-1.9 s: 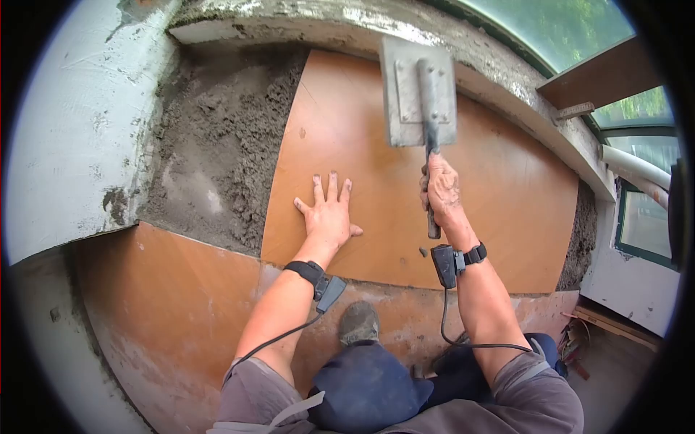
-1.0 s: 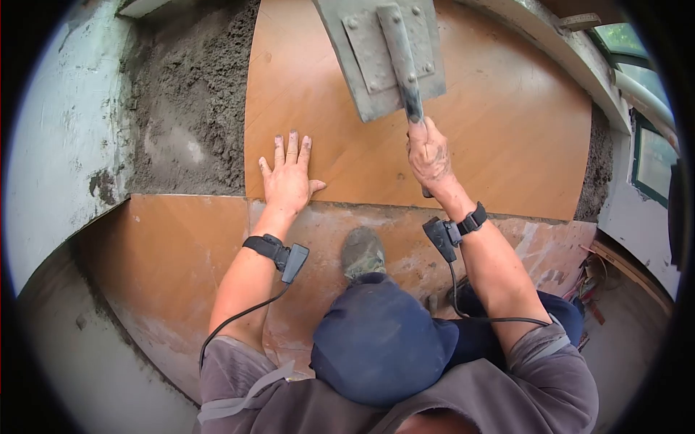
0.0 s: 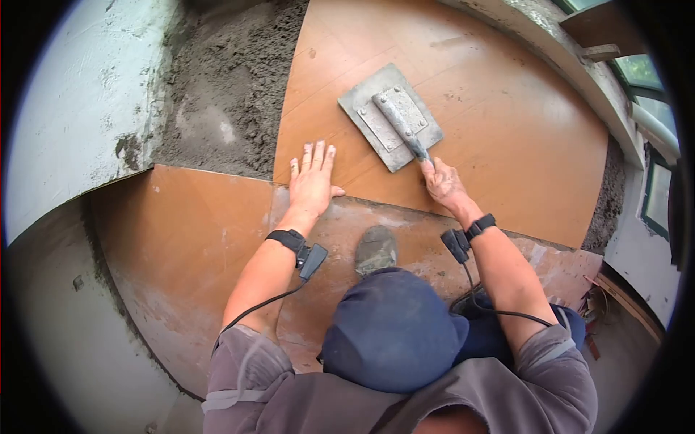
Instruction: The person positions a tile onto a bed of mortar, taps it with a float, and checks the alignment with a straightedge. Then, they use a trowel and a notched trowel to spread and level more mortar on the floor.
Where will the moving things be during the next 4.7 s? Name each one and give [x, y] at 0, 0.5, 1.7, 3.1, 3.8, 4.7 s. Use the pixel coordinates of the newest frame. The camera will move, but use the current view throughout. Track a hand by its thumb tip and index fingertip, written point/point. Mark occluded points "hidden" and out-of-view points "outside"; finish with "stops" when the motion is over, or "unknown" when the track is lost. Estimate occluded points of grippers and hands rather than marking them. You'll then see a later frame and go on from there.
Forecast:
grey rubber tapping float: [395, 120] [392, 123] [389, 103] [585, 175] [572, 199] [604, 201]
right hand: [429, 158]/[436, 167] [423, 157]/[433, 164] [418, 140]/[424, 164] [579, 214]/[567, 223] [562, 223]/[554, 229] [597, 221]/[585, 227]

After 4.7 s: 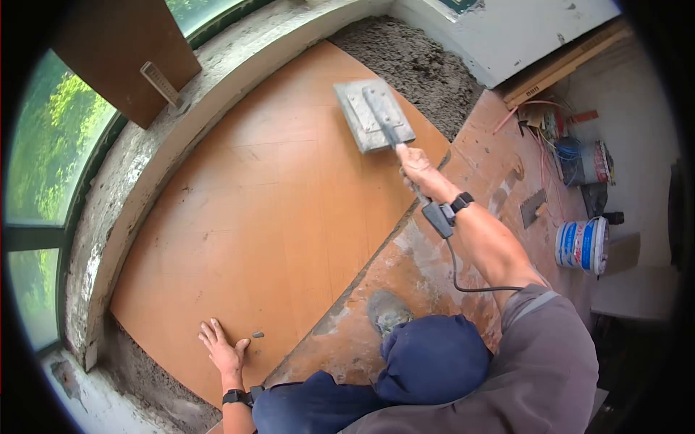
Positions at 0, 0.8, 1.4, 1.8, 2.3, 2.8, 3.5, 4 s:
grey rubber tapping float: [377, 117] [252, 150] [209, 175] [193, 218] [148, 323] [170, 217] [228, 167] [261, 124]
right hand: [400, 143]/[400, 165] [279, 170]/[299, 177] [259, 203]/[277, 203] [223, 227]/[241, 224] [188, 317]/[204, 304] [216, 239]/[237, 241] [252, 188]/[271, 198] [286, 147]/[301, 162]

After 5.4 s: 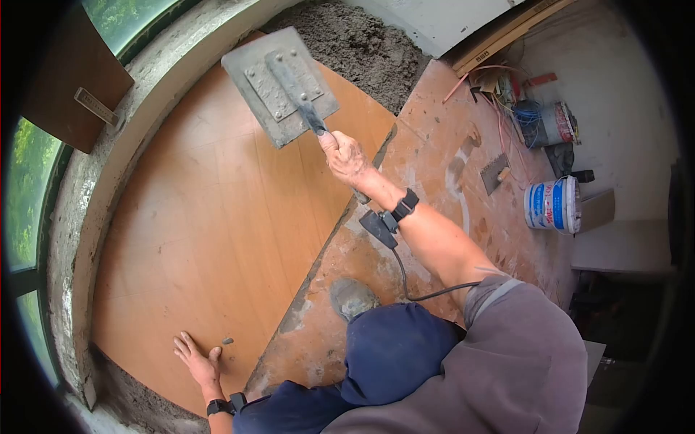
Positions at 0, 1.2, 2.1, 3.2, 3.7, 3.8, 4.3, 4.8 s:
grey rubber tapping float: [285, 89] [221, 259] [247, 186] [295, 116] [239, 94] [215, 81] [193, 177] [118, 298]
right hand: [320, 139]/[328, 152] [272, 257]/[285, 248] [295, 219]/[313, 218] [315, 146]/[326, 155] [270, 112]/[284, 129] [262, 106]/[276, 123] [238, 190]/[254, 203] [147, 287]/[165, 280]

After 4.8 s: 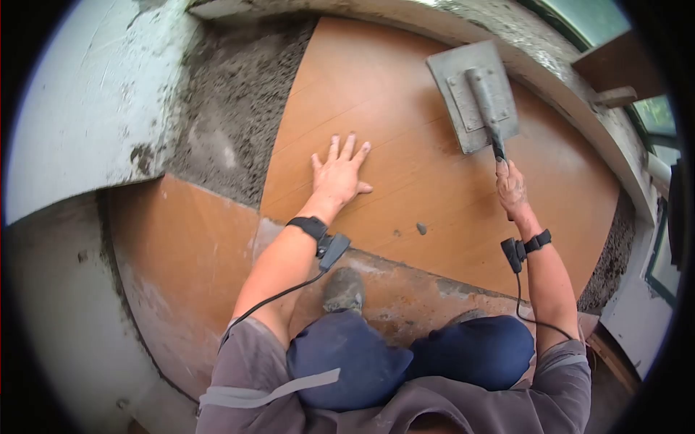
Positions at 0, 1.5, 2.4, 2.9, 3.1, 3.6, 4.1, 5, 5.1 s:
grey rubber tapping float: [477, 101] [479, 164] [502, 184] [498, 174] [510, 166] [506, 171] [604, 163] [576, 204] [574, 203]
left hand: [367, 188]/[367, 145] [340, 230]/[341, 187] [363, 217]/[369, 184] [379, 213]/[392, 168] [380, 212]/[391, 168] [375, 221]/[386, 184] [413, 205]/[434, 156] [402, 203]/[428, 153] [402, 201]/[430, 153]
right hand: [501, 152]/[498, 167] [497, 212]/[496, 228] [571, 222]/[561, 221] [494, 207]/[488, 226] [509, 205]/[500, 221] [498, 214]/[500, 215] [586, 215]/[570, 227] [573, 240]/[565, 246] [577, 273]/[573, 271]

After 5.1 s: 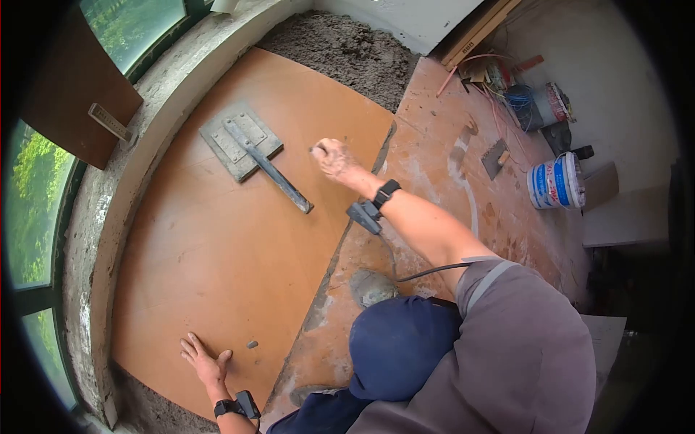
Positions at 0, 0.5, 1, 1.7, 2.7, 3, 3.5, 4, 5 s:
notched trowel with wooden handle: [496, 158] [496, 158] [495, 159] [447, 125] [343, 250] [335, 298] [323, 336] [280, 427] outside
left hand: [228, 358]/[188, 334] [218, 369]/[194, 357] [241, 389]/[222, 391] [254, 387]/[237, 386] [335, 418]/[319, 419] [343, 432]/[329, 433] [318, 430]/[312, 428] outside/[320, 433] [304, 433]/[297, 432]
right hand: [314, 149]/[317, 150] [490, 178]/[491, 184] [503, 158]/[501, 161] [471, 133]/[471, 128] [372, 236]/[365, 226] [357, 279]/[353, 259] [349, 319]/[347, 297] [292, 414]/[290, 396] [215, 419]/[203, 393]

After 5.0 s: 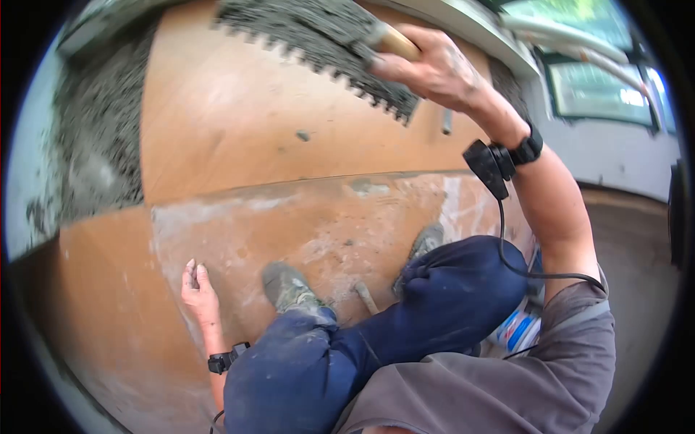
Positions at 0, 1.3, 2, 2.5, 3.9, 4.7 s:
grey rubber tapping float: [447, 117] [447, 117] [447, 117] [499, 83] [490, 130] [495, 142]
notched trowel with wooden handle: [326, 46] [500, 203] [515, 208] stops
left hand: [200, 268]/[190, 260] [351, 149]/[340, 136] [366, 166]/[369, 115] [367, 169]/[362, 116] unknown
right hand: [372, 67]/[375, 57] [505, 208]/[500, 217] [511, 197]/[512, 196] [450, 80]/[446, 87] [465, 153]/[461, 161] [466, 158]/[454, 169]

